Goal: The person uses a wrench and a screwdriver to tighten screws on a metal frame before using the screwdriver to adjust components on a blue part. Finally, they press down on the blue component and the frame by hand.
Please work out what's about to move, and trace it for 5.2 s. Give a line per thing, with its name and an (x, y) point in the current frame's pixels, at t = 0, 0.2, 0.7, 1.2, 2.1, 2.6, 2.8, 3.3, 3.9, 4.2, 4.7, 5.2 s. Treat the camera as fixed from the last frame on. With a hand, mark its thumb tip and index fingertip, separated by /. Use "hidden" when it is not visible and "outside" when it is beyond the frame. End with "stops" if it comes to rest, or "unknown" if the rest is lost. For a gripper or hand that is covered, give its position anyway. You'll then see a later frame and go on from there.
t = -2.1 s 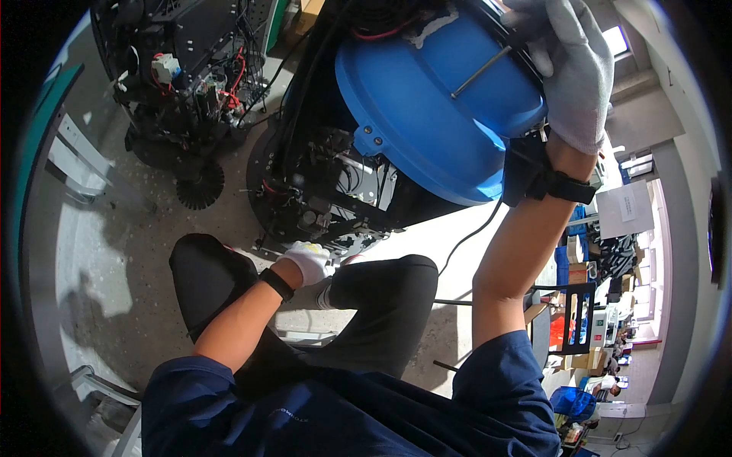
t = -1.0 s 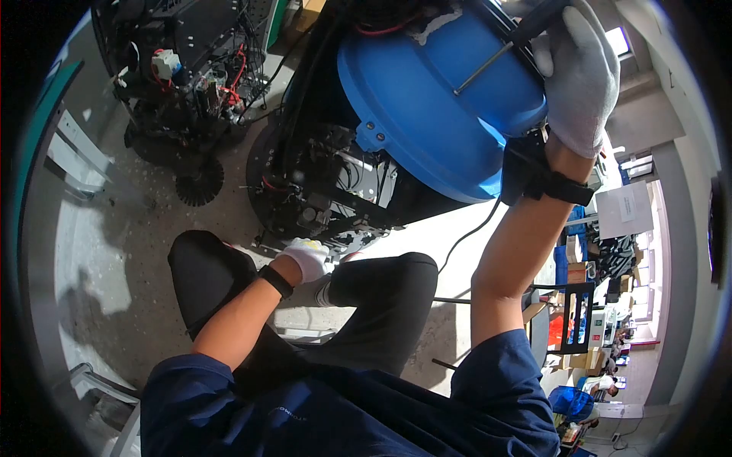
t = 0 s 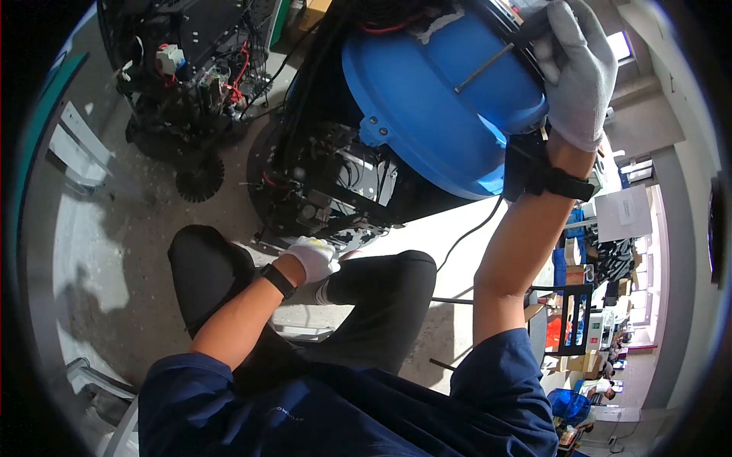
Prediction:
black-handled screwdriver: (515, 42) (515, 44) (518, 53) (515, 48) (518, 49) (519, 51) (524, 57) (520, 53) (524, 50) (572, 43) (563, 217) (506, 246)
left hand: (336, 268)/(329, 259) (339, 268)/(335, 259) (331, 267)/(317, 260) (343, 266)/(333, 260) (343, 266)/(333, 260) (334, 263)/(324, 259) (335, 263)/(325, 257) (337, 264)/(324, 257) (345, 270)/(338, 258) (366, 254)/(365, 231) outside outside
right hand: (554, 3)/outside outside/(546, 2) (537, 6)/(535, 21) outside/(522, 4) (528, 9)/(523, 8) (542, 15)/(527, 10) (543, 18)/(533, 12) (549, 14)/(529, 9) (532, 24)/(523, 18) (597, 33)/(584, 28) (560, 217)/(580, 214) (524, 248)/(525, 241)

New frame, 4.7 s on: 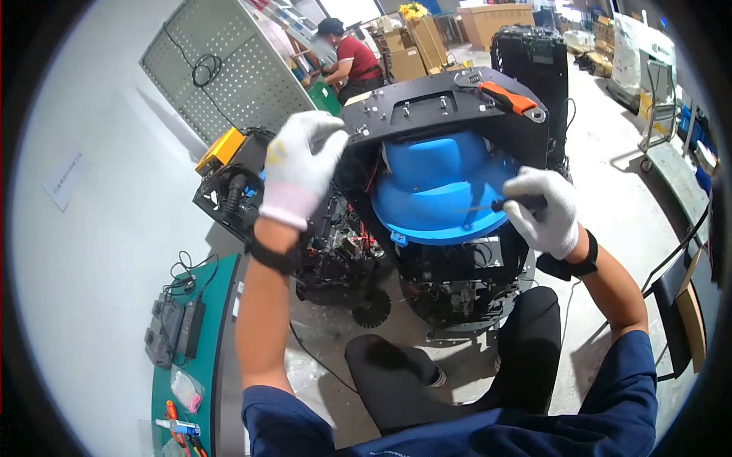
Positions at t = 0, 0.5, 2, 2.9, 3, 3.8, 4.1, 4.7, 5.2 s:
black-handled screwdriver: (499, 206) (555, 242) (475, 61) (436, 64) (435, 64) (428, 60) (436, 59) (433, 60) (426, 60)
left hand: (341, 138)/(337, 124) (370, 124)/(360, 125) (424, 108)/(442, 99) (422, 111)/(439, 108) (423, 111)/(440, 107) (442, 87)/(435, 78) (447, 96)/(442, 90) (453, 97)/(438, 97) (446, 97)/(443, 91)
right hand: (505, 205)/(509, 189) (576, 231)/(572, 224) (482, 38)/(474, 3) (433, 42)/(413, 15) (430, 42)/(410, 15) (399, 27)/(400, 27) (419, 23)/(409, 24) (403, 28)/(419, 17) (415, 28)/(403, 27)

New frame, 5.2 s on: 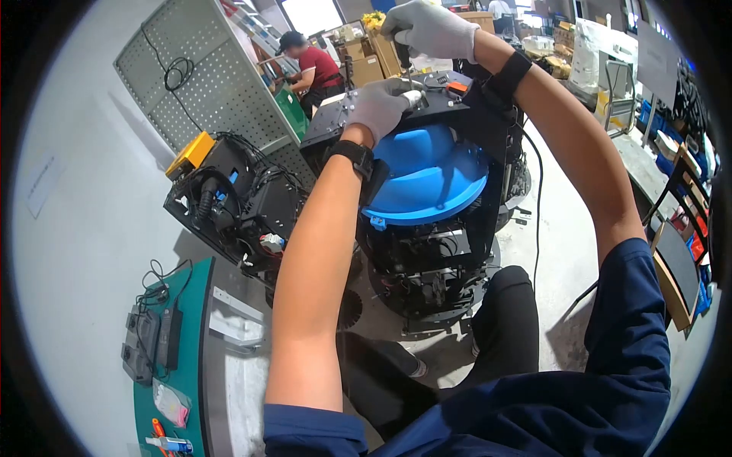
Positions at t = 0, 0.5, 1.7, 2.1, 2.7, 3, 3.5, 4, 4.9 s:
black-handled screwdriver: (405, 63) (407, 65) (388, 52) (383, 62) (409, 62) stops
right hand: (398, 36)/(388, 34) (387, 43)/(377, 31) (366, 12)/(357, 41) (359, 25)/(357, 50) (389, 42)/(391, 20) (389, 47)/(382, 28) (396, 46)/(391, 24) (393, 48)/(389, 25) (397, 48)/(383, 23)

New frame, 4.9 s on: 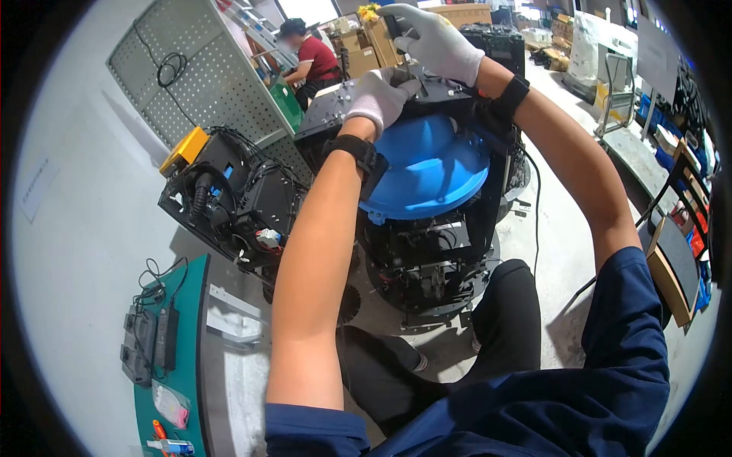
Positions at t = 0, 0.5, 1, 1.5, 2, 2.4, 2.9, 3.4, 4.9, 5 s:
black-handled screwdriver: (403, 54) (399, 54) (400, 55) (404, 52) (464, 35) (506, 136) (507, 149) stops
right hand: (394, 36)/(380, 10) (389, 46)/(378, 11) (393, 48)/(392, 17) (393, 49)/(396, 31) (462, 36)/(472, 12) (504, 136)/(521, 105) (509, 148)/(522, 127) (514, 150)/(525, 130) (507, 150)/(519, 131) (507, 151)/(519, 131)

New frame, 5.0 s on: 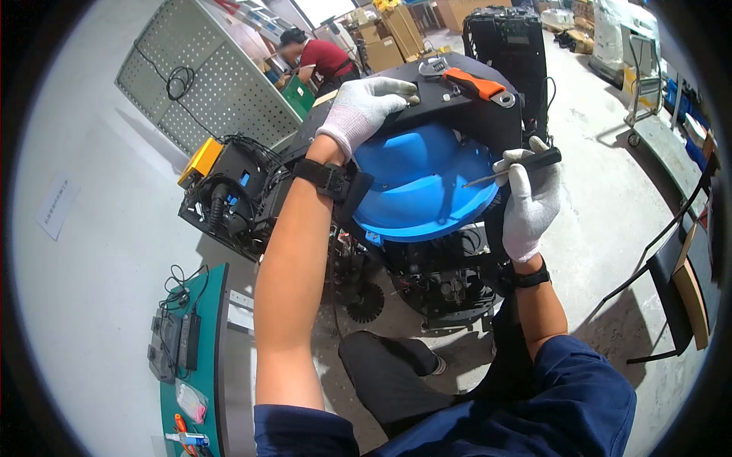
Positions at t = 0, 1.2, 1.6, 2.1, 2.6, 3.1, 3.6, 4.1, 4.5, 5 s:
black-handled screwdriver: (514, 169) (512, 169) (514, 169) (515, 170) (516, 170) (518, 171) (524, 170) (538, 170) stops
small silver screw: hidden hidden hidden hidden hidden (404, 94) (433, 165) (436, 172) hidden hidden
left hand: (404, 100)/(412, 91) (406, 100)/(408, 91) (407, 101)/(404, 90) (407, 101)/(407, 90) (410, 101)/(404, 94) (401, 87)/(400, 82) (430, 154)/(430, 136) (431, 170)/(436, 154) (437, 170)/(444, 154) (434, 169)/(442, 150)
right hand: (516, 166)/(532, 140) (516, 167)/(530, 139) (517, 166)/(532, 139) (519, 167)/(533, 140) (519, 165)/(533, 139) (522, 166)/(536, 139) (531, 166)/(544, 140) (544, 169)/(556, 141) stops

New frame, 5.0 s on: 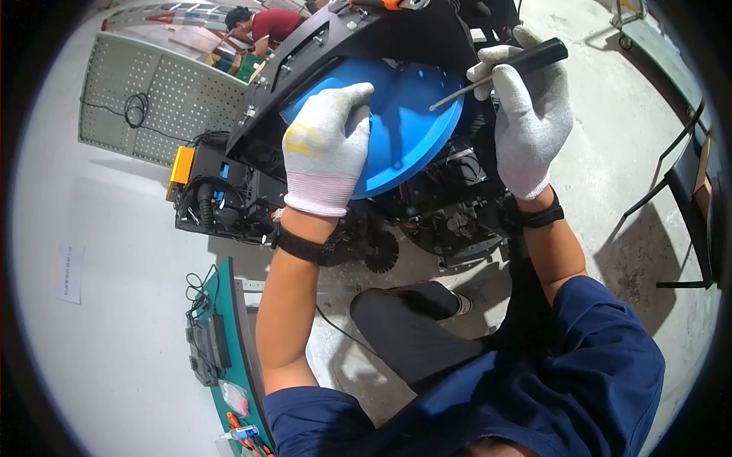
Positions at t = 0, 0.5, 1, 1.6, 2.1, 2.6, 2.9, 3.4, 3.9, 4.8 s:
black-handled screwdriver: (496, 75) (490, 77) (352, 59) (304, 88) (304, 81) (302, 92) (294, 95) (313, 65) (316, 49) (306, 91)
small silver screw: hidden hidden (356, 122) (354, 124) (355, 125) (359, 122) (338, 145) hidden hidden hidden
left hand: (365, 111)/(366, 87) (365, 135)/(373, 106) (362, 138)/(341, 116) (361, 143)/(341, 122) (363, 143)/(347, 121) (362, 142)/(348, 120) (338, 143)/(321, 118) (318, 91)/(289, 82) (328, 67)/(301, 67) (329, 62)/(292, 67)
right hand: (503, 72)/(514, 32) (498, 71)/(518, 30) (336, 40)/outside (283, 77)/(241, 41) (280, 70)/(235, 35) (273, 77)/(236, 47) (248, 57)/(217, 57) (274, 37)/(267, 35) (270, 65)/(291, 32) (245, 67)/(260, 52)

